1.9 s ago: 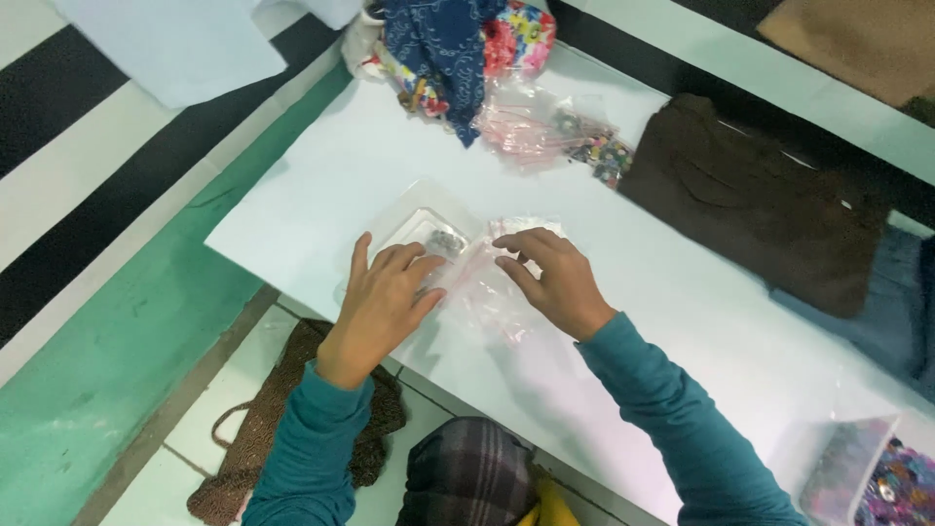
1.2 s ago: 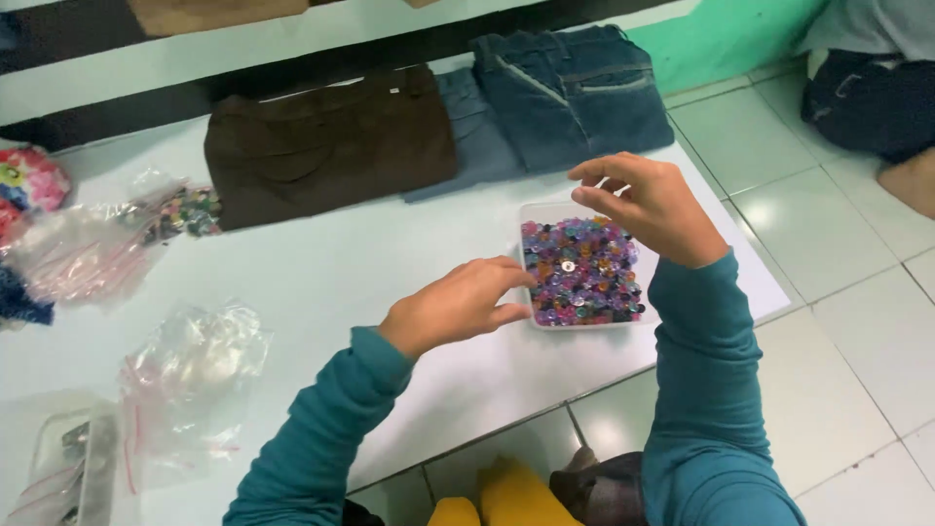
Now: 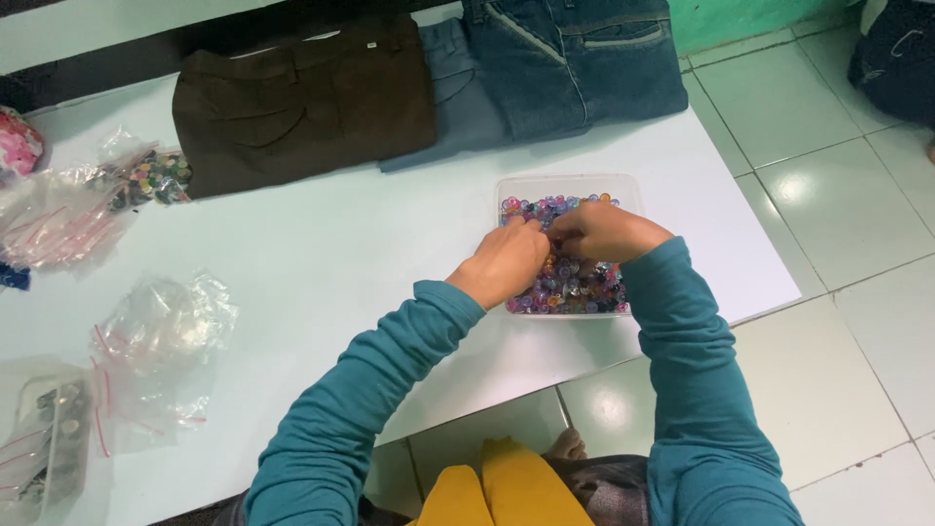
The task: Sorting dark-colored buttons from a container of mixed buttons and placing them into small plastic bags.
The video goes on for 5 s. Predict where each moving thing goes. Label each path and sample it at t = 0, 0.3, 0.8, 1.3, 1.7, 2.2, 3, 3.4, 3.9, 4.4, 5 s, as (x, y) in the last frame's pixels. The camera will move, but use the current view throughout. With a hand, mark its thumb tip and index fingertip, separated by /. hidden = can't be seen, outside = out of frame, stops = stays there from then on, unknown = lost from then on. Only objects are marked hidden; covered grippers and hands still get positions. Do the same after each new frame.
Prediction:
greenish round button: hidden hidden hidden hidden hidden (538, 264) hidden hidden (376, 301) stops
left hand: (527, 263)/(527, 258) (522, 256)/(523, 259) (523, 257)/(541, 242) (532, 255)/(554, 235) (546, 280)/(548, 259) (530, 273)/(530, 253) (384, 308)/(374, 294) (388, 293)/(384, 278) (547, 287)/(550, 283) (555, 276)/(553, 276) (454, 260)/(444, 255)
right hand: (564, 242)/(542, 238) (579, 252)/(549, 232) (580, 251)/(551, 237) (583, 235)/(546, 232) (579, 240)/(547, 231) (564, 227)/(537, 218) (398, 287)/(378, 279) (407, 284)/(395, 278) (599, 276)/(591, 287) (570, 277)/(576, 274) (504, 248)/(504, 238)

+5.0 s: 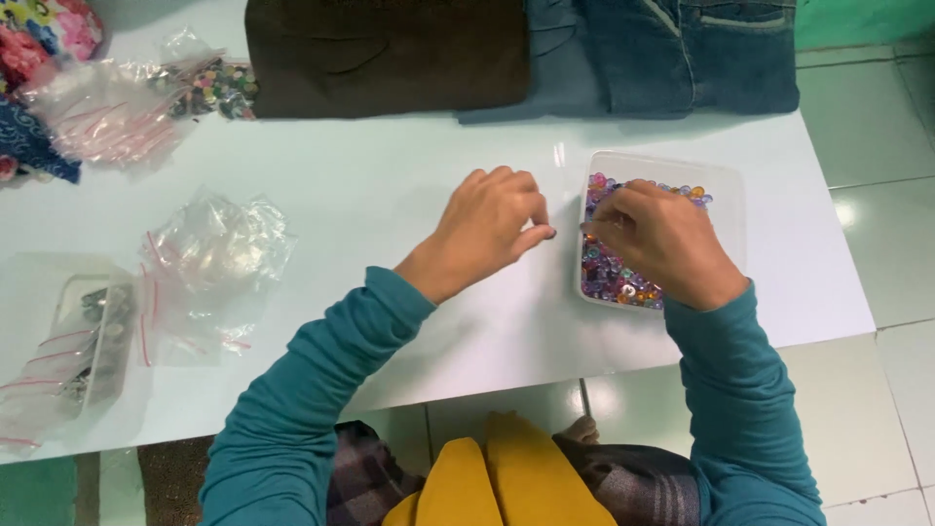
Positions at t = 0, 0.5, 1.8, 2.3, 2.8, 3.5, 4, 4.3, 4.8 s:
gray round button: (551, 232) (445, 238) stops
gray round button: (586, 228) (465, 236) (451, 239) stops
left hand: (546, 232)/(535, 226) (439, 233)/(435, 234) (607, 247)/(613, 246) (594, 249)/(603, 247) (595, 251)/(600, 246) (604, 236)/(615, 231) (634, 233)/(630, 233) (643, 224)/(646, 220) (668, 204)/(670, 184)
right hand: (600, 229)/(601, 219) (477, 234)/(479, 230) (654, 249)/(642, 245) (650, 253)/(638, 241) (645, 258)/(642, 242) (665, 239)/(653, 221) (675, 229)/(667, 219) (653, 241)/(656, 223) (616, 288)/(617, 263)

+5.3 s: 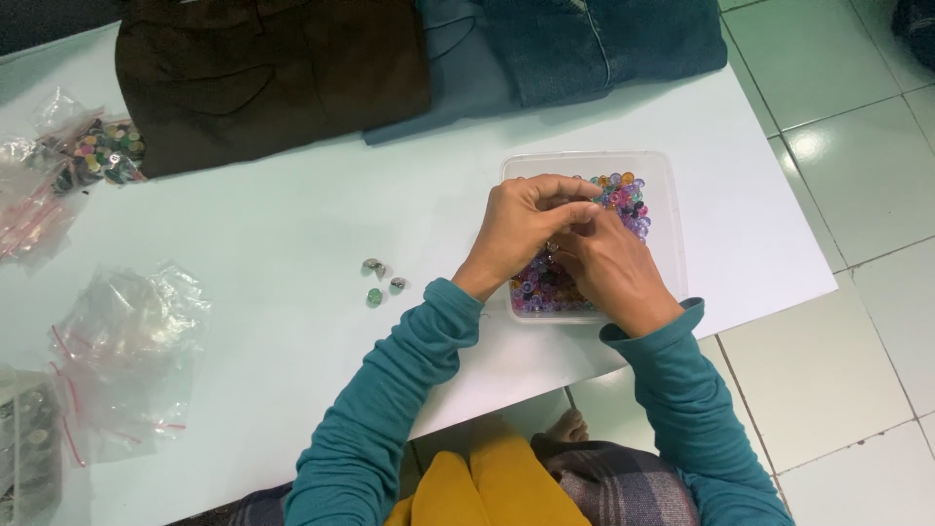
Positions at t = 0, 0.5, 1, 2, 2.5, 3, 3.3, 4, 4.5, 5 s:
gray round button: hidden hidden (412, 234) (386, 251) stops
left hand: (597, 210)/(598, 189) (459, 208)/(468, 188) (377, 246)/(380, 234) (514, 236)/(519, 234) (548, 230)/(547, 224) (556, 224)/(548, 217) (552, 217)/(551, 217) (372, 324)/(369, 317) (388, 289)/(394, 276) (533, 272)/(533, 274)
right hand: (560, 253)/(558, 246) (543, 256)/(541, 249) (431, 231)/(417, 230) (562, 241)/(559, 229) (574, 244)/(568, 236) (579, 232)/(577, 221) (560, 228)/(567, 221) (412, 312)/(411, 304) (442, 279)/(436, 274) (587, 258)/(571, 255)

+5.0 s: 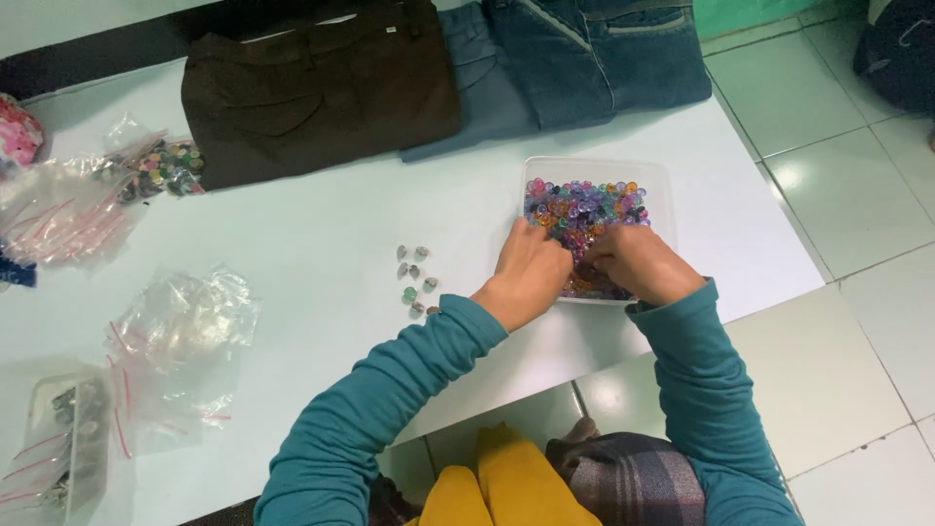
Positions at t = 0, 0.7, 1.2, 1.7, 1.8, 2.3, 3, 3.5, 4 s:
left hand: (551, 271)/(550, 274) (557, 248)/(567, 240) (556, 254)/(555, 247) (547, 248)/(547, 245) (546, 248)/(547, 244) (554, 240)/(552, 242) (546, 236)/(557, 235) (563, 238)/(557, 241) (566, 236)/(565, 237)
right hand: (599, 259)/(584, 258) (600, 257)/(587, 246) (587, 253)/(573, 247) (593, 226)/(582, 220) (600, 223)/(585, 218) (585, 259)/(581, 250) (617, 227)/(591, 196) (606, 231)/(586, 205) (598, 235)/(578, 216)

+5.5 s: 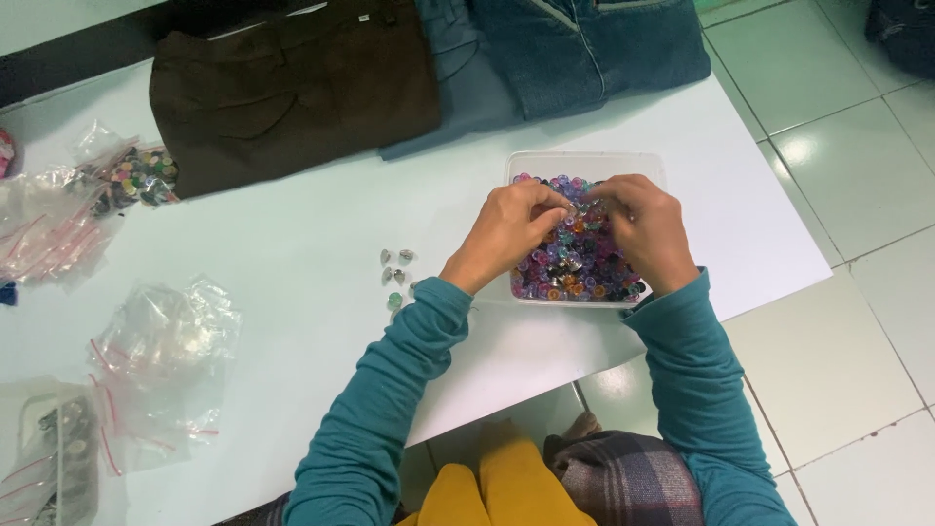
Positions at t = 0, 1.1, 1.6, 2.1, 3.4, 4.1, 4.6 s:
small clear zip bag: hidden hidden hidden hidden hidden (152, 318) (226, 248)
dark round button: (571, 210) (563, 242) (559, 246) (439, 224) hidden hidden hidden
dark round button: hidden hidden (569, 243) (559, 221) hidden hidden hidden
left hand: (564, 213)/(565, 205) (554, 241)/(558, 236) (553, 250)/(557, 243) (428, 230)/(428, 224) (146, 292)/(143, 286) (83, 309)/(87, 277) (191, 260)/(205, 251)
right hand: (609, 199)/(590, 193) (584, 254)/(576, 238) (570, 249)/(568, 235) (566, 226)/(561, 218) (238, 280)/(232, 275) (147, 310)/(149, 305) (254, 264)/(251, 249)

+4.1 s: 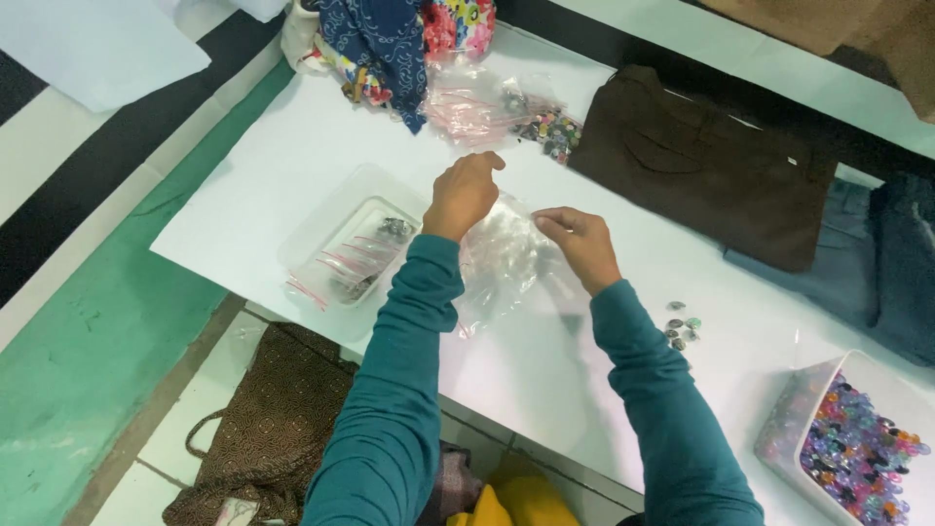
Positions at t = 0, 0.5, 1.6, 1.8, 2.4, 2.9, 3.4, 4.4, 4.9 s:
small clear zip bag: (514, 222) (705, 249) (726, 309) (697, 299) (685, 301) (673, 295) (680, 301) (673, 304) (669, 307)
left hand: (482, 180)/(497, 163) (703, 243)/(699, 241) (743, 339)/(752, 305) (714, 323)/(710, 284) (706, 333)/(706, 284) (699, 328)/(703, 287) (700, 335)/(708, 288) (692, 331)/(703, 286) (688, 336)/(697, 294)
right hand: (536, 220)/(531, 216) (698, 271)/(692, 257) (761, 323)/(761, 306) (730, 317)/(727, 302) (686, 310)/(680, 307) (680, 316)/(674, 310) (731, 304)/(726, 293) (696, 340)/(685, 323) (736, 312)/(727, 301)

